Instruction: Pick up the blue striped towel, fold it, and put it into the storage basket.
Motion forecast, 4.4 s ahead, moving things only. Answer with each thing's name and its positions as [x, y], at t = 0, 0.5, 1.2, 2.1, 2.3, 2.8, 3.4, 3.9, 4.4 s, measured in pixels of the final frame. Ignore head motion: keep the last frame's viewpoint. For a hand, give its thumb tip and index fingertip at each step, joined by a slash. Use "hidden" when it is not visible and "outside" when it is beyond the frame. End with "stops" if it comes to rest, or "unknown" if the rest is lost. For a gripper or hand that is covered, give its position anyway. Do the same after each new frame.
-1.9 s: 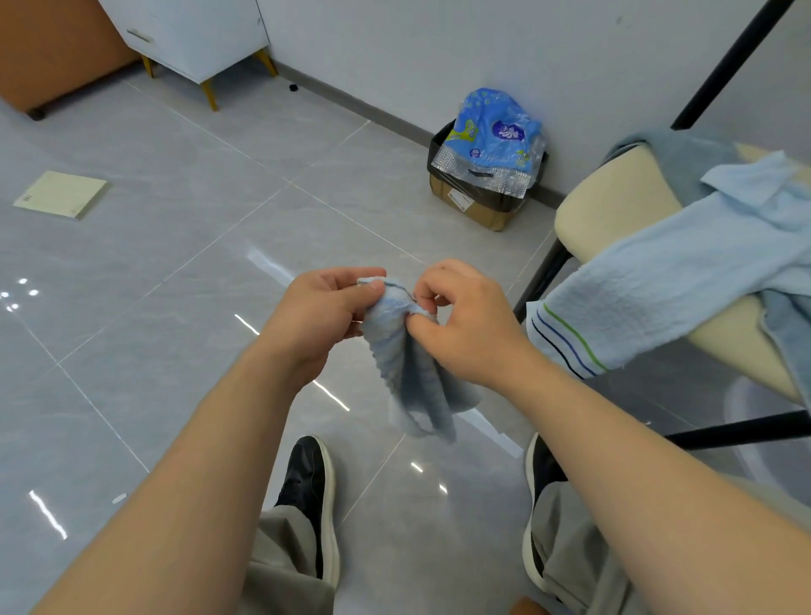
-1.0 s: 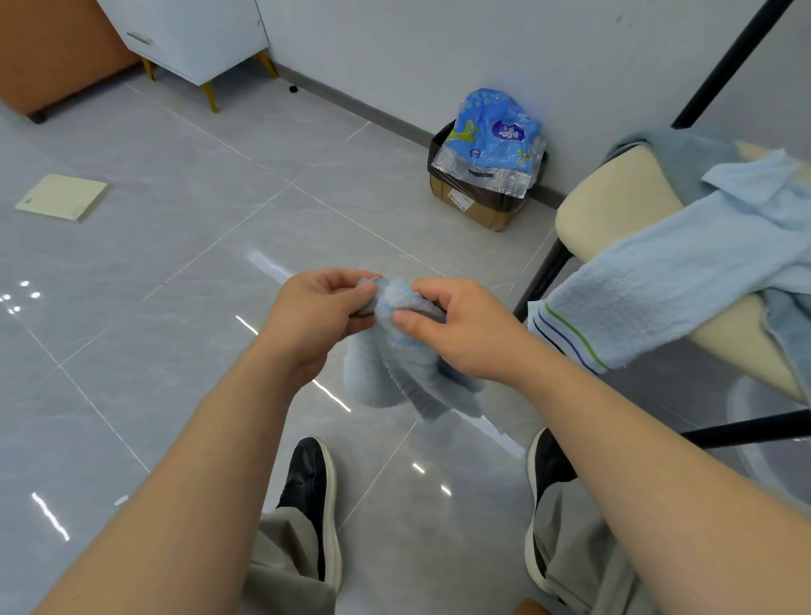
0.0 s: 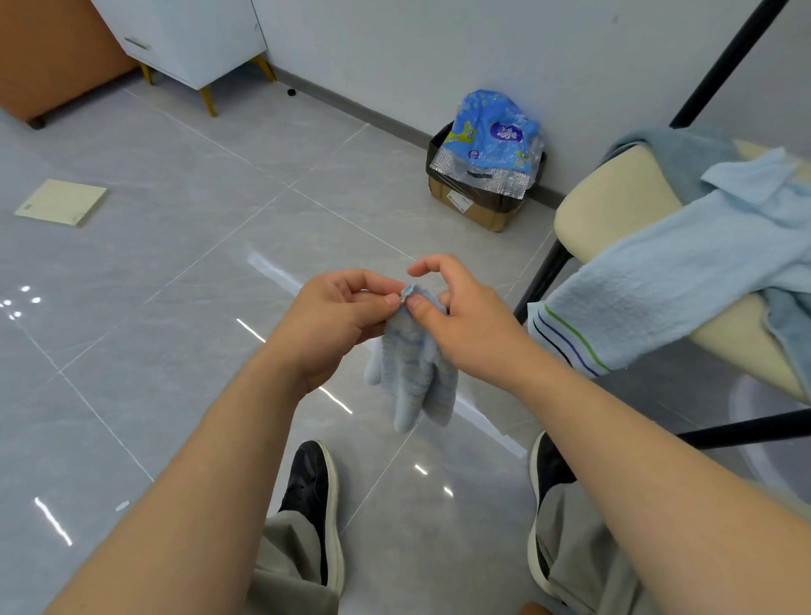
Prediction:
blue striped towel: [411, 356] [418, 358] [445, 322] [478, 320] [484, 318] [489, 324] [499, 314] [475, 330] [463, 317]
left hand: [393, 303]/[405, 298] [408, 326]/[393, 300] [434, 332]/[406, 352] [425, 375]/[452, 320] [429, 375]/[461, 327] [425, 372]/[392, 381] [413, 382]/[401, 392] [393, 381]/[355, 385] [344, 352]/[348, 348]
right hand: [407, 288]/[411, 277] [421, 278]/[427, 280] [473, 237]/[483, 241] [530, 212]/[537, 220] [536, 209]/[541, 217] [552, 198]/[560, 208] [586, 189]/[593, 203] [596, 194]/[601, 207] [619, 197]/[623, 206]

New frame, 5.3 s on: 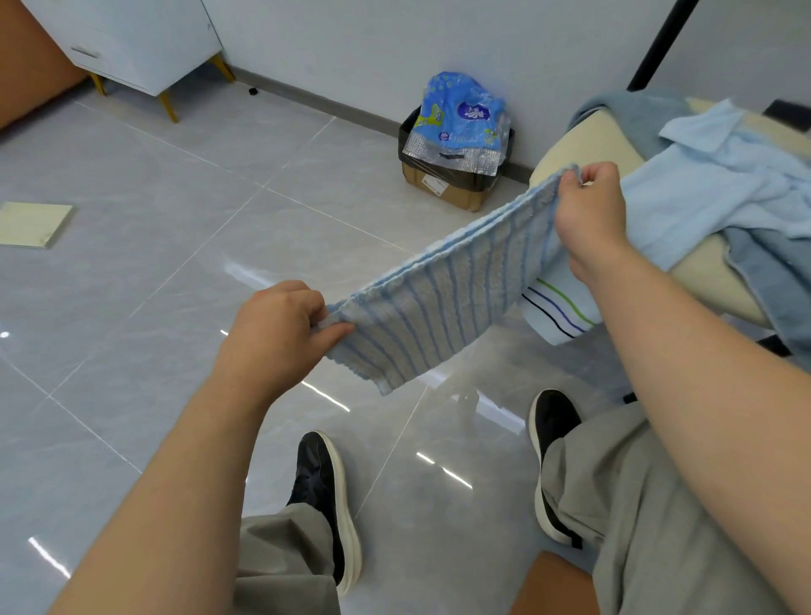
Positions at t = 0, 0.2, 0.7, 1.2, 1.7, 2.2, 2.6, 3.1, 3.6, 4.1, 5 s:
blue striped towel: [449, 288] [447, 287] [452, 287] [432, 286] [368, 276] [378, 291] [397, 313] [407, 328] [399, 323] [409, 369] [394, 350]
left hand: [342, 324]/[311, 336] [330, 327]/[304, 336] [330, 326]/[321, 339] [303, 309]/[298, 293] [230, 268]/[221, 262] [243, 278]/[259, 255] [299, 301]/[301, 287] [283, 289]/[293, 285] [270, 314]/[300, 302] [303, 313]/[303, 336] [376, 308]/[379, 260]
right hand: [575, 169]/[578, 177] [573, 170]/[576, 178] [581, 170]/[582, 178] [571, 169]/[574, 178] [520, 187]/[536, 190] [520, 252]/[497, 227] [508, 288]/[524, 277] [501, 244]/[531, 287] [489, 276]/[540, 282] [499, 362]/[514, 345] [403, 324]/[401, 316]

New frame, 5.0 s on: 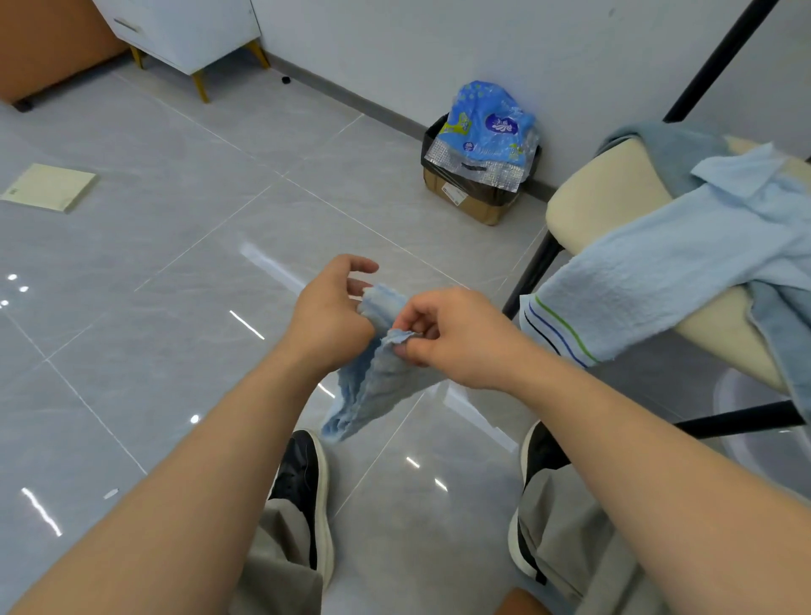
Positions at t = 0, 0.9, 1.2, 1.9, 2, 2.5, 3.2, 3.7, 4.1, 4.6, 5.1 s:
blue striped towel: [380, 369] [385, 375] [388, 372] [387, 373] [387, 373] [396, 375] [393, 341] [420, 366] [397, 359] [373, 329] [357, 334]
left hand: [369, 321]/[378, 272] [371, 338]/[400, 273] [365, 326]/[362, 264] [369, 340]/[382, 275] [368, 342]/[384, 276] [369, 343]/[390, 279] [310, 313]/[340, 304] [414, 342]/[398, 330] [395, 310]/[400, 313] [340, 269]/[363, 257] [297, 233]/[285, 251]
right hand: [393, 343]/[392, 335] [398, 319]/[402, 299] [400, 316]/[401, 289] [401, 315]/[399, 305] [401, 316]/[403, 305] [404, 317]/[411, 312] [445, 291]/[454, 289] [413, 312]/[421, 306] [414, 366]/[419, 341] [476, 365]/[433, 356] [430, 404]/[416, 394]

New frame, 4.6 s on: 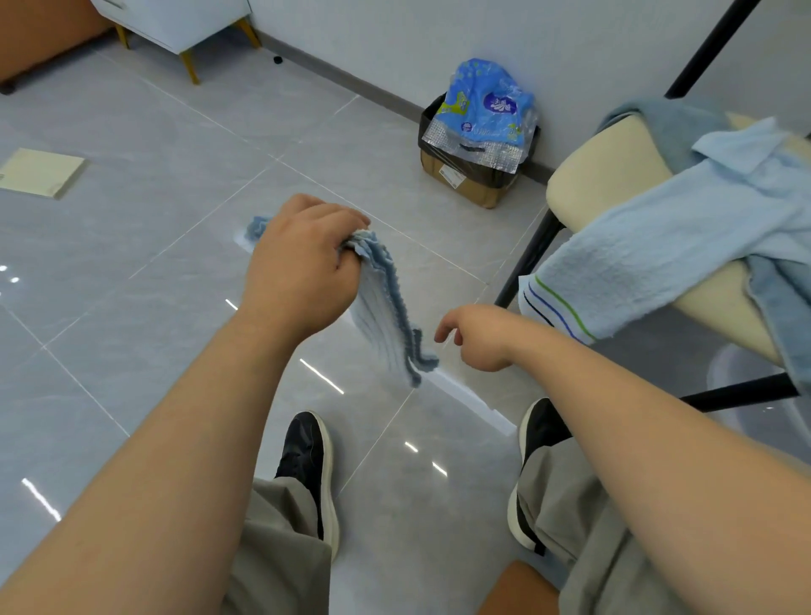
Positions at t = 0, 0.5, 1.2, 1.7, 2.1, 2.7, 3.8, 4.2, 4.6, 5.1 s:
blue striped towel: [376, 306] [359, 312] [367, 290] [368, 289] [371, 285] [369, 288] [394, 317] [578, 366] outside [740, 386]
left hand: [342, 245]/[365, 233] [300, 207]/[288, 224] [302, 182]/[297, 209] [298, 177]/[298, 209] [297, 174]/[294, 206] [292, 174]/[295, 209] [227, 254]/[215, 243] [339, 315]/[339, 294] [591, 266]/[606, 259] outside
right hand: [478, 342]/[435, 335] [431, 382]/[418, 373] [441, 373]/[437, 366] [446, 379]/[432, 360] [445, 362]/[435, 353] [432, 386]/[431, 365] [584, 325]/[608, 311] outside outside outside

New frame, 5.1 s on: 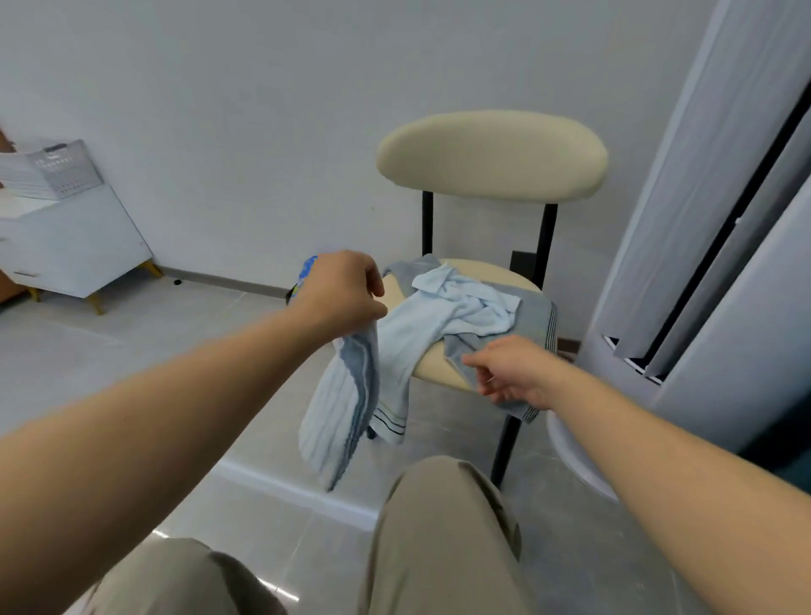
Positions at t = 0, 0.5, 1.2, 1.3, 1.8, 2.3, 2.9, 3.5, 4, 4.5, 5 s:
blue striped towel: [342, 399] [385, 321] [419, 331] [437, 331] [443, 323] [352, 273] [381, 288] [379, 375] [367, 420] [334, 432] [304, 470]
left hand: [373, 306]/[379, 296] [359, 210]/[391, 190] [307, 306]/[314, 286] [316, 334]/[334, 322] [398, 431]/[400, 414] [375, 403]/[382, 377] [274, 344]/[293, 339] [255, 357]/[259, 364] [258, 414]/[276, 397] [294, 412]/[303, 340] [301, 460]/[306, 371]
right hand: [463, 362]/[477, 369] [447, 341]/[416, 391] [517, 296]/[519, 320] [533, 276]/[532, 298] [443, 204]/[449, 209] [288, 108]/[303, 92] [432, 108]/[443, 136] [490, 299]/[496, 316] [473, 370]/[458, 367] [363, 389]/[357, 332] [312, 445]/[305, 387]

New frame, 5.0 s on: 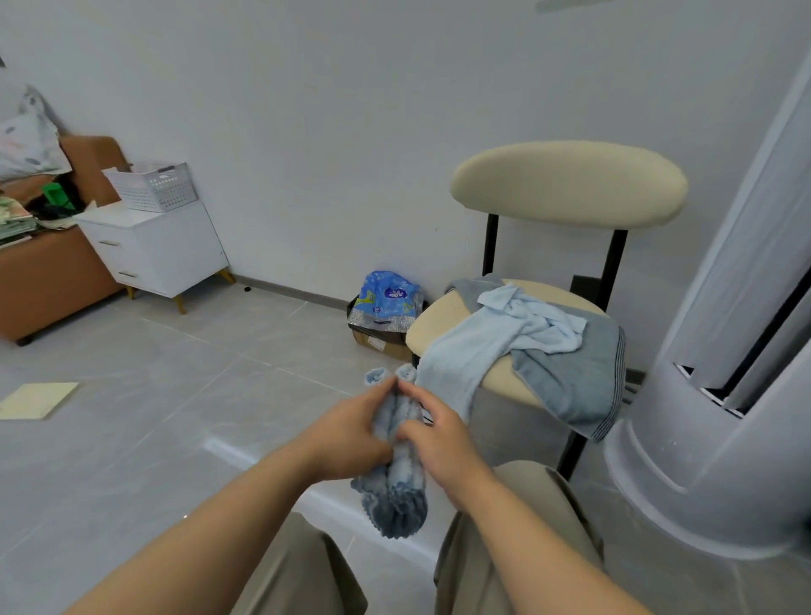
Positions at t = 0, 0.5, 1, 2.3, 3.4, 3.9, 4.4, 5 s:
blue striped towel: [395, 457] [387, 449] [374, 456] [360, 418] [410, 413] [379, 380] [262, 169] outside
left hand: [396, 446]/[398, 369] [401, 449]/[381, 361] [347, 429]/[379, 361] [333, 372]/[333, 366] [399, 399]/[393, 387] [382, 332]/[381, 336] [239, 124]/[247, 150] outside
right hand: [404, 434]/[396, 383] [415, 424]/[416, 378] [391, 415]/[402, 416] [404, 451]/[428, 442] [402, 364]/[410, 321] [385, 351]/[388, 344] [295, 155]/[295, 170] outside/[11, 12]

